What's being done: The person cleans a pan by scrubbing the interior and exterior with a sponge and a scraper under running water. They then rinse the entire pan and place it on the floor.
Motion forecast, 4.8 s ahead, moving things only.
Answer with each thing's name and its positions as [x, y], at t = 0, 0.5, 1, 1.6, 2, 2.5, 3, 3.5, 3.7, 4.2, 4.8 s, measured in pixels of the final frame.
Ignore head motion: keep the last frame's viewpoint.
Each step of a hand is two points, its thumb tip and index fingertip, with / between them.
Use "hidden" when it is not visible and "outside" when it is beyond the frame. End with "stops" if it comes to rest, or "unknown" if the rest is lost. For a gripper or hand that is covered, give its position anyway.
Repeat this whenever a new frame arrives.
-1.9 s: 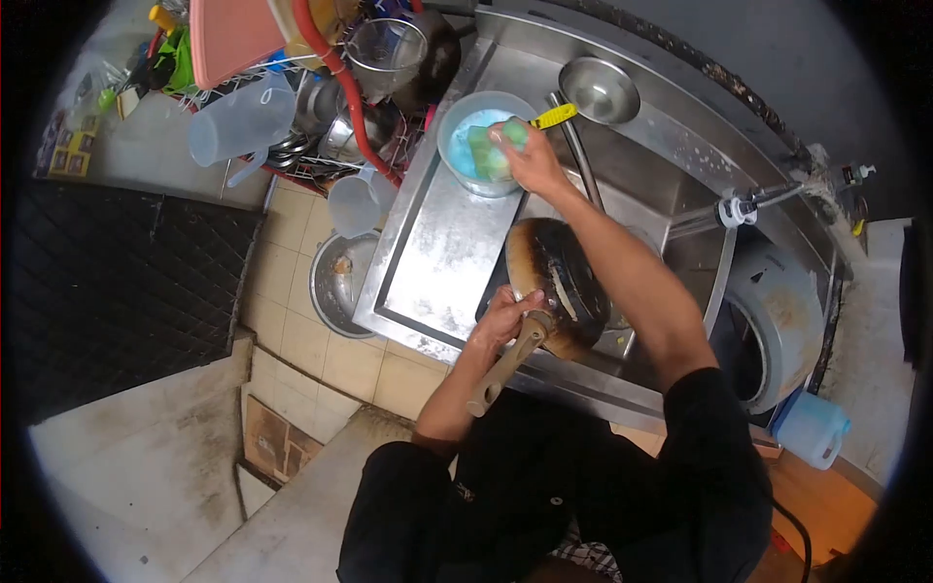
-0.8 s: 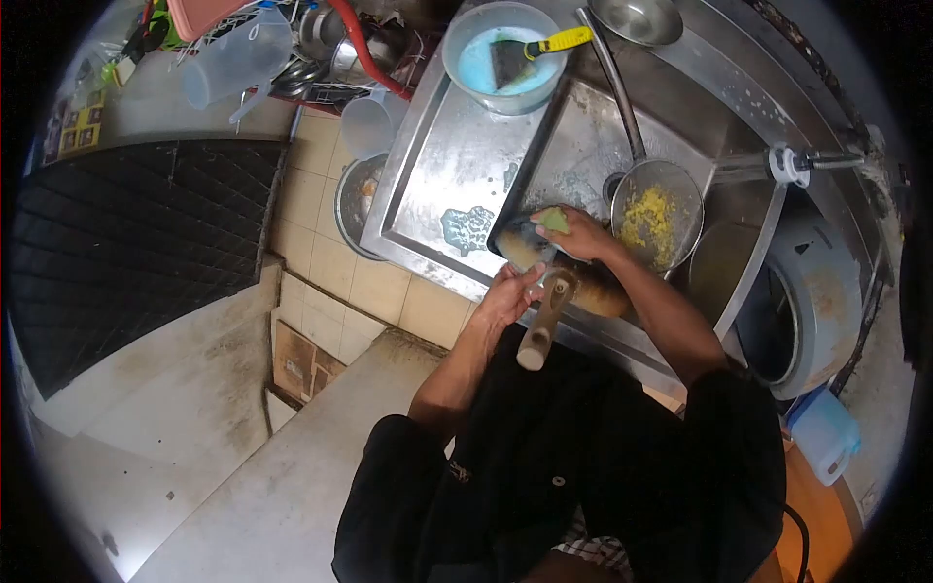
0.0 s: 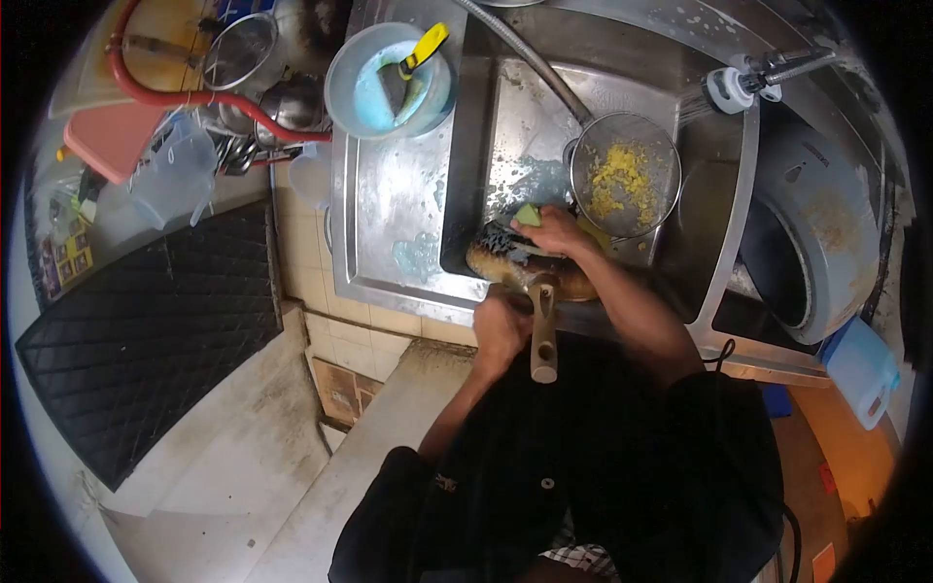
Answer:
frying pan with wooden handle: [534, 262] [535, 265] [528, 263] [540, 276] [542, 280] [589, 290] [613, 239] [628, 231] [621, 235] [634, 237] [645, 246]
yellow-green sponge: [528, 216] [556, 220] [494, 212] [597, 253] [532, 250] [610, 152] [615, 123] [531, 133] [582, 108] [535, 135] [630, 92]
left hand: [551, 313]/[529, 292] [484, 305]/[488, 318] [454, 308]/[449, 323] [439, 299]/[436, 314] [449, 263]/[447, 285] [468, 225]/[477, 235] [404, 191]/[447, 226] [397, 193]/[442, 227] [384, 206]/[432, 242] [423, 208]/[463, 249] [410, 236]/[457, 269]
right hand: [512, 227]/[530, 225] [543, 217]/[546, 224] [493, 216]/[488, 218] [592, 267]/[590, 252] [540, 274]/[539, 247] [606, 181]/[603, 162] [606, 138]/[628, 134] [533, 150]/[538, 128] [580, 126]/[584, 117] [565, 136]/[562, 124] [641, 97]/[653, 95]

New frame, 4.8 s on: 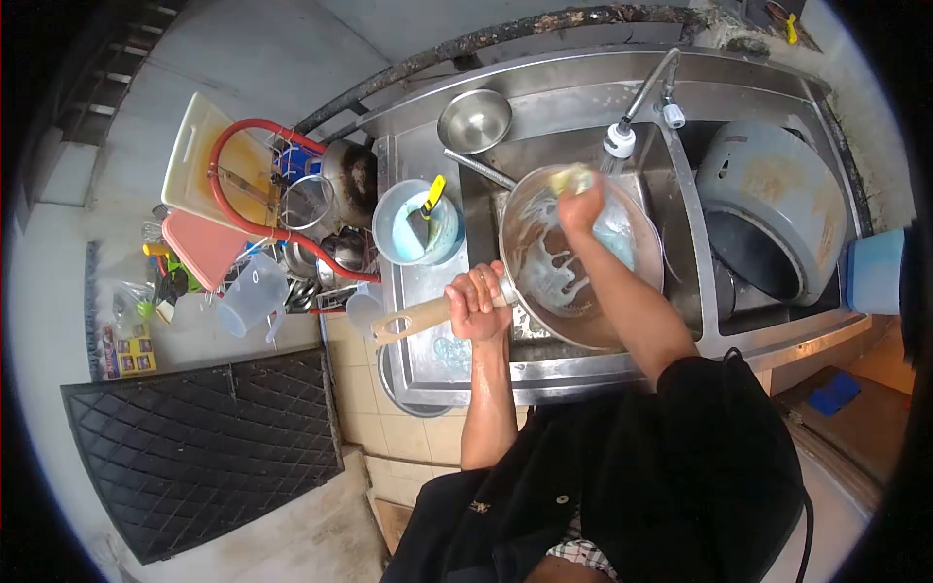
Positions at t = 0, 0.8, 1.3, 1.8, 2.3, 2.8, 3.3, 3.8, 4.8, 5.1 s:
frying pan with wooden handle: [580, 257] [521, 255] [515, 260] [543, 264] [606, 224] [697, 193] [690, 199] [606, 179] [611, 156] [607, 153]
yellow-green sponge: [571, 181] [577, 283] [578, 277] [419, 219] [406, 198] stops
left hand: [441, 286]/[473, 308] [374, 290]/[412, 303] [385, 301]/[419, 311] [432, 306]/[462, 317] [473, 245]/[502, 259] [609, 175]/[620, 171] [614, 203]/[604, 188] [569, 233]/[564, 230] [568, 202]/[564, 219] [566, 202]/[563, 218]
right hand: [573, 179]/[581, 175] [570, 285]/[573, 284] [566, 277]/[560, 273] [423, 228]/[424, 223] [671, 247]/[669, 243] [733, 258]/[757, 223] [731, 260]/[751, 227] [679, 186]/[677, 168] [602, 226]/[594, 211] [595, 228]/[588, 212]

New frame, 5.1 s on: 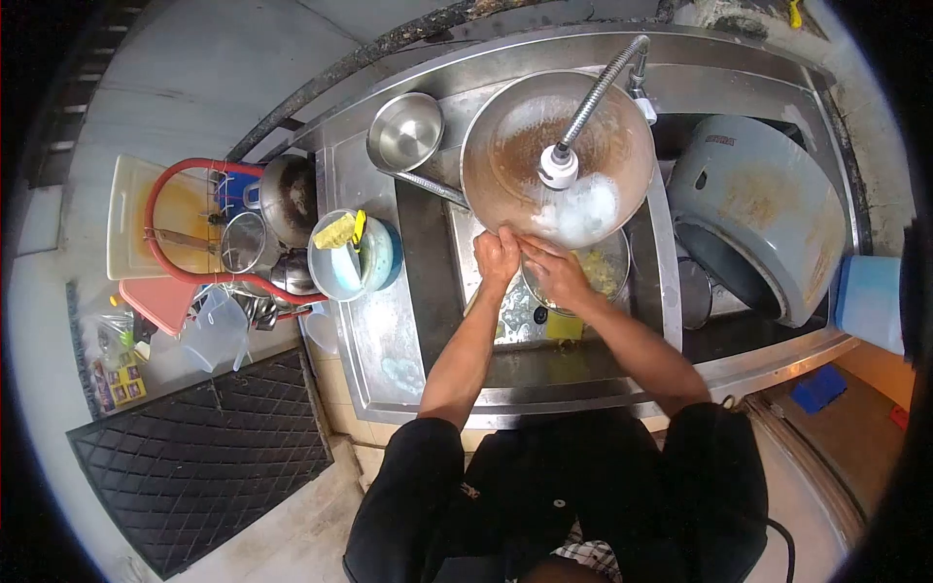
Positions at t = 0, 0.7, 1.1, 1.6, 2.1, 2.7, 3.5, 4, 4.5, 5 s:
frying pan with wooden handle: [557, 162] [520, 241] [559, 263] [548, 217] [517, 213] [483, 189] [472, 204] [553, 250] [564, 229] [572, 223]
left hand: [505, 226]/[505, 240] [471, 289]/[474, 312] [501, 299]/[508, 310] [506, 273]/[514, 280] [491, 284]/[486, 302] [473, 279]/[466, 274] [455, 290]/[456, 294] [572, 263]/[543, 236] [587, 228]/[570, 188] [506, 294]/[485, 264]
right hand: [535, 261]/[527, 243] [560, 246]/[557, 227] [539, 262]/[527, 231] [602, 293]/[605, 272] [580, 260]/[574, 243] [503, 191]/[495, 193] [528, 210]/[520, 204] [610, 294]/[615, 259] [615, 279]/[620, 258] [630, 267]/[623, 257]

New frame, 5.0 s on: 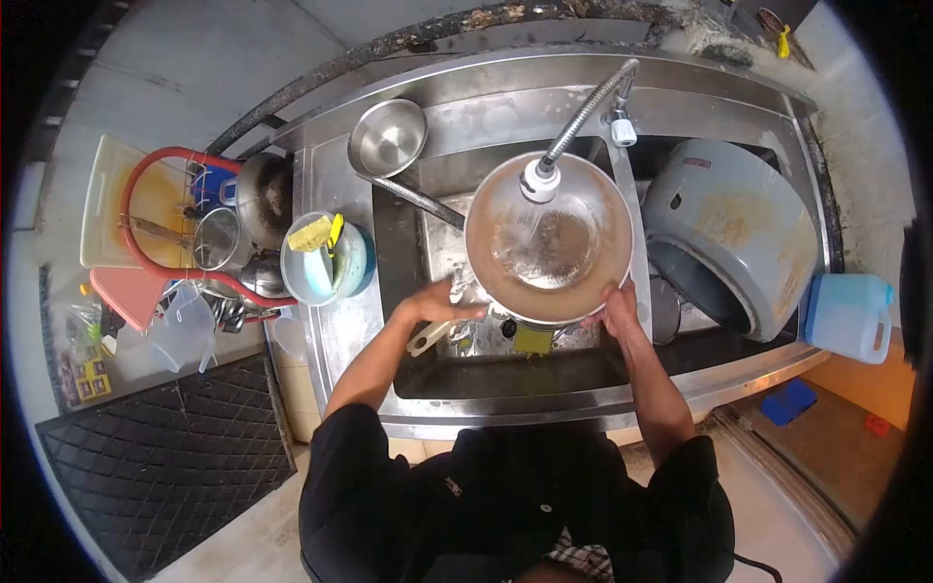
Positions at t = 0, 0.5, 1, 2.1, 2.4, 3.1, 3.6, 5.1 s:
frying pan with wooden handle: [548, 238] [539, 249] [528, 249] [518, 241] [524, 248] [525, 216] [497, 235] [667, 230]
left hand: [480, 305]/[460, 274] [493, 353]/[487, 349] [492, 356]/[485, 353] [488, 342]/[489, 330] [513, 309]/[517, 303] [526, 245]/[517, 252] [488, 288]/[484, 296] [553, 229]/[547, 218]
right hand: [603, 282]/[596, 272] [519, 262]/[525, 224] [510, 254]/[513, 225] [486, 214]/[490, 191] [546, 237]/[551, 222] [591, 207]/[587, 199] [516, 191]/[517, 178] [710, 325]/[690, 293]

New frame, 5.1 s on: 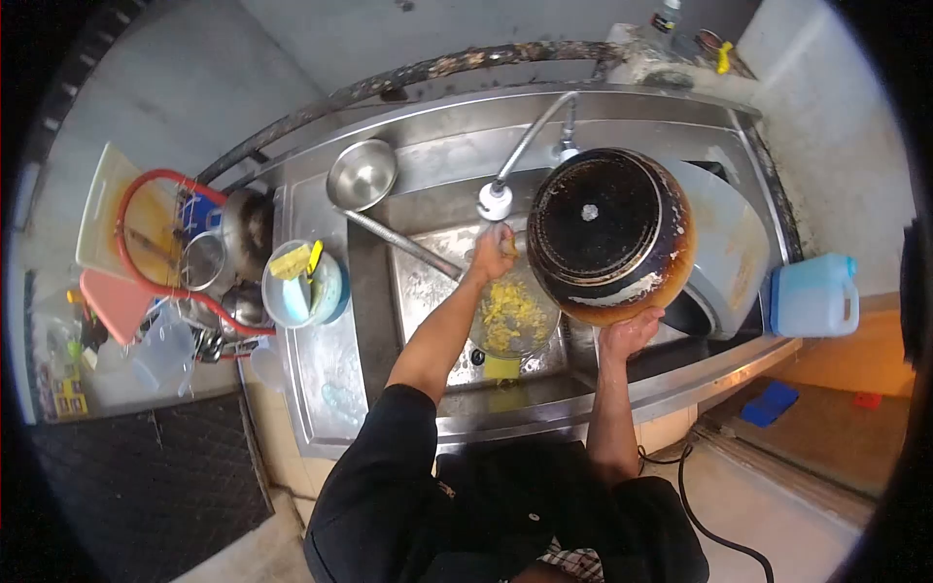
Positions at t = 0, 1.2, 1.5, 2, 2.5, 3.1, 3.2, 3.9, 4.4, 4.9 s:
frying pan with wooden handle: [611, 236] [428, 257] [444, 257] [468, 276] [490, 276] [488, 253] [482, 249] [486, 276] [498, 270] [509, 270]
left hand: [511, 252]/[505, 242] [410, 337]/[398, 332] [424, 331]/[411, 324] [445, 348]/[434, 349] [458, 365]/[450, 373] [465, 366]/[470, 357] [460, 362]/[466, 354] [448, 360]/[441, 349] [537, 280]/[528, 241] [467, 318]/[435, 282]
right hand: [661, 314]/[640, 291] [462, 218]/[480, 217] [441, 258]/[448, 219] [503, 248]/[504, 233] [523, 265]/[501, 274] [471, 263]/[475, 229] [473, 249]/[487, 218] [545, 316]/[544, 300] [536, 328]/[543, 307] [547, 318]/[541, 309]

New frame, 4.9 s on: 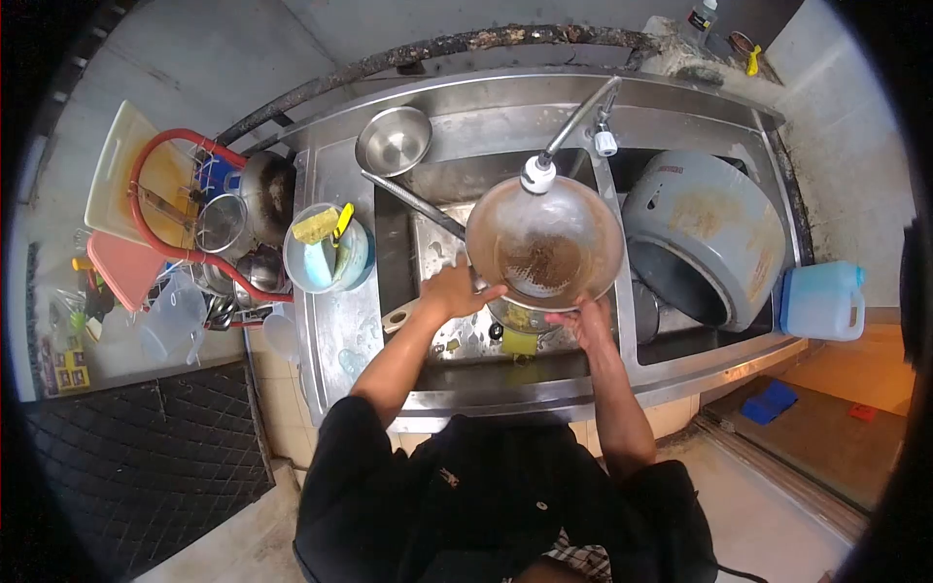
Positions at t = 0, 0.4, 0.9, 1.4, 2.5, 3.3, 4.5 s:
frying pan with wooden handle: [544, 243] [532, 296] [524, 235] [514, 226] [452, 249] [521, 230] [396, 324]
left hand: [501, 288]/[469, 251] [461, 348]/[454, 338] [465, 316]/[459, 305] [491, 336]/[494, 326] [417, 344]/[409, 334] [482, 342]/[484, 339] [394, 443]/[377, 430]
right hand: [578, 294]/[571, 284] [573, 267]/[577, 295] [570, 276]/[575, 270] [511, 239]/[522, 203] [516, 199]/[511, 213] [511, 248]/[494, 211] [618, 133]/[597, 135]

